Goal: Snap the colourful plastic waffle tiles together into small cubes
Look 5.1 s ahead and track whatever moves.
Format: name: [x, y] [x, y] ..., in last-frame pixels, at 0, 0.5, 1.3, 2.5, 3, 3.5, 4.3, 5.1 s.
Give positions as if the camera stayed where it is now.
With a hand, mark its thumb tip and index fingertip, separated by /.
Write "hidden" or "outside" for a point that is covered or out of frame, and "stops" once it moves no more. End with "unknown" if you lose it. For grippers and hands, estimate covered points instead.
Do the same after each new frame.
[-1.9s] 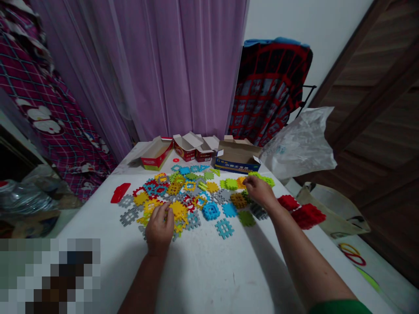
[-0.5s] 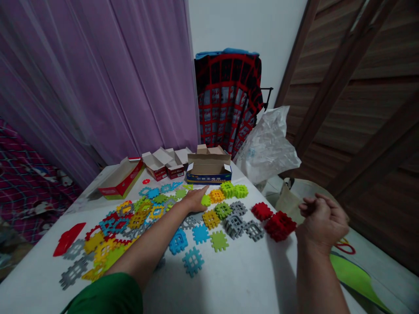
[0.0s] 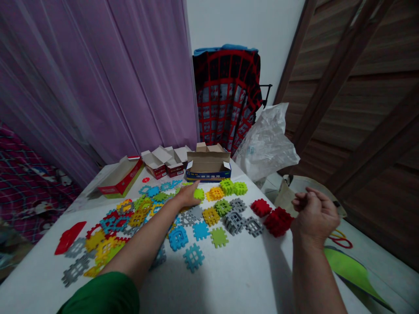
left hand: [199, 202]/[200, 181] [196, 205]/[200, 185] [199, 197]/[196, 179] [216, 201]/[216, 183] [211, 201]/[211, 185] [205, 199]/[218, 189] [205, 197]/[217, 193] [208, 205]/[208, 207]
right hand: [308, 190]/[306, 190] [307, 189]/[305, 189] [306, 190]/[302, 189] [306, 189]/[304, 190] [305, 190]/[303, 189] [305, 191]/[303, 189] [301, 191]/[300, 189] [298, 189]/[296, 188]

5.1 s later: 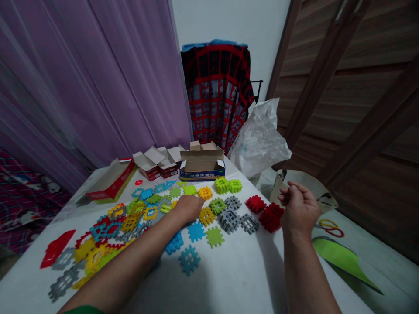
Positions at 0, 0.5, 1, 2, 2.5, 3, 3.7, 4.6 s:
left hand: [203, 205]/[203, 207] [203, 207]/[207, 206] [204, 202]/[206, 200] [199, 199]/[204, 198] [170, 203]/[175, 199] [150, 254]/[156, 241] [151, 257]/[160, 246] [152, 257]/[161, 246]
right hand: [290, 185]/[289, 184] [291, 185]/[290, 184] [292, 186]/[291, 184] [295, 185]/[293, 185] [285, 184]/[283, 183] [235, 203]/[233, 200] [208, 184]/[210, 177] [201, 187]/[205, 186]

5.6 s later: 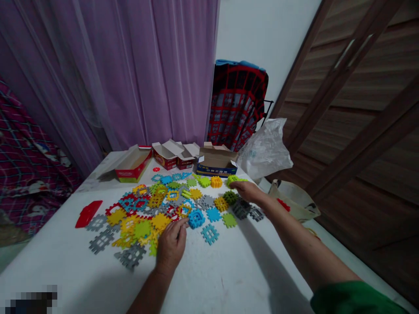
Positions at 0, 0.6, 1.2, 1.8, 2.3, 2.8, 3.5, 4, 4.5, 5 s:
left hand: [183, 225]/[188, 221] [183, 226]/[189, 221] [190, 231]/[195, 226] [196, 227]/[191, 206] [191, 230]/[188, 211] [194, 229]/[190, 208] [189, 232]/[192, 224] [190, 231]/[190, 226] [191, 232]/[191, 229] [177, 232]/[181, 221]
right hand: [238, 189]/[228, 188] [232, 190]/[221, 186] [232, 233]/[224, 228] [225, 238]/[216, 237] [222, 233]/[215, 230] [209, 220]/[204, 214] [207, 223]/[203, 212] [208, 223]/[204, 210] [209, 225]/[205, 210] [203, 228]/[188, 211]

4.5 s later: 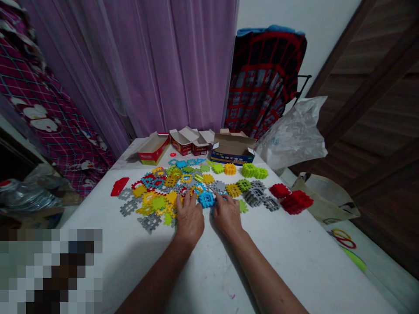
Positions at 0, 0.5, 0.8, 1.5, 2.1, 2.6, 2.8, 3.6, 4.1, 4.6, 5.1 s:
left hand: [200, 211]/[201, 208] [187, 209]/[191, 200] [187, 210]/[192, 201] [198, 211]/[199, 202] [198, 209]/[203, 201] [198, 215]/[203, 205] [199, 215]/[204, 204] [203, 211]/[204, 203] [203, 212]/[205, 206] [199, 217]/[203, 209] [182, 213]/[190, 205]
right hand: [218, 207]/[215, 193] [212, 209]/[199, 192] [213, 207]/[199, 192] [218, 201]/[211, 188] [221, 202]/[216, 189] [227, 207]/[222, 192] [224, 207]/[220, 193] [220, 206]/[217, 192] [218, 203]/[220, 192] [218, 204]/[219, 194] [224, 223]/[217, 217]

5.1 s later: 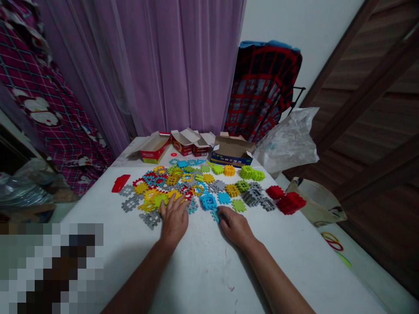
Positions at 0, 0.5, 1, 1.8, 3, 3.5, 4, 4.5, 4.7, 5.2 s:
blue lattice waffle tile: [217, 215] [233, 230] stops
blue open-frame waffle tile: [208, 201] [208, 201] [207, 202] [223, 208] [223, 208] hidden hidden hidden hidden hidden
blue open-frame waffle tile: hidden hidden hidden [208, 202] [208, 202] [209, 201] [224, 211] stops
right hand: [223, 220]/[216, 215] [241, 229]/[233, 226] [210, 214]/[206, 196] [225, 218]/[223, 200] [220, 218]/[216, 201] [212, 214]/[208, 194] [227, 221]/[225, 203] [225, 222]/[224, 203] [226, 222]/[223, 203] [227, 222]/[220, 204]

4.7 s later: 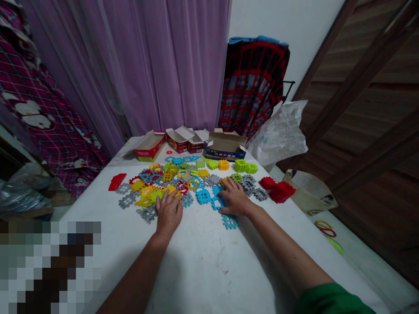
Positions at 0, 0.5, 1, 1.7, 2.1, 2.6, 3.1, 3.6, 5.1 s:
blue slotted waffle tile: [203, 195] [203, 195] [203, 195] [203, 195] [203, 195] [203, 196] [219, 202] [219, 202] hidden
right hand: [221, 214]/[218, 197] [222, 214]/[215, 198] [223, 213]/[214, 197] [223, 213]/[216, 197] [212, 206]/[205, 189] [207, 205]/[203, 189] [224, 212]/[220, 196] [223, 213]/[218, 197] [205, 207]/[201, 188]

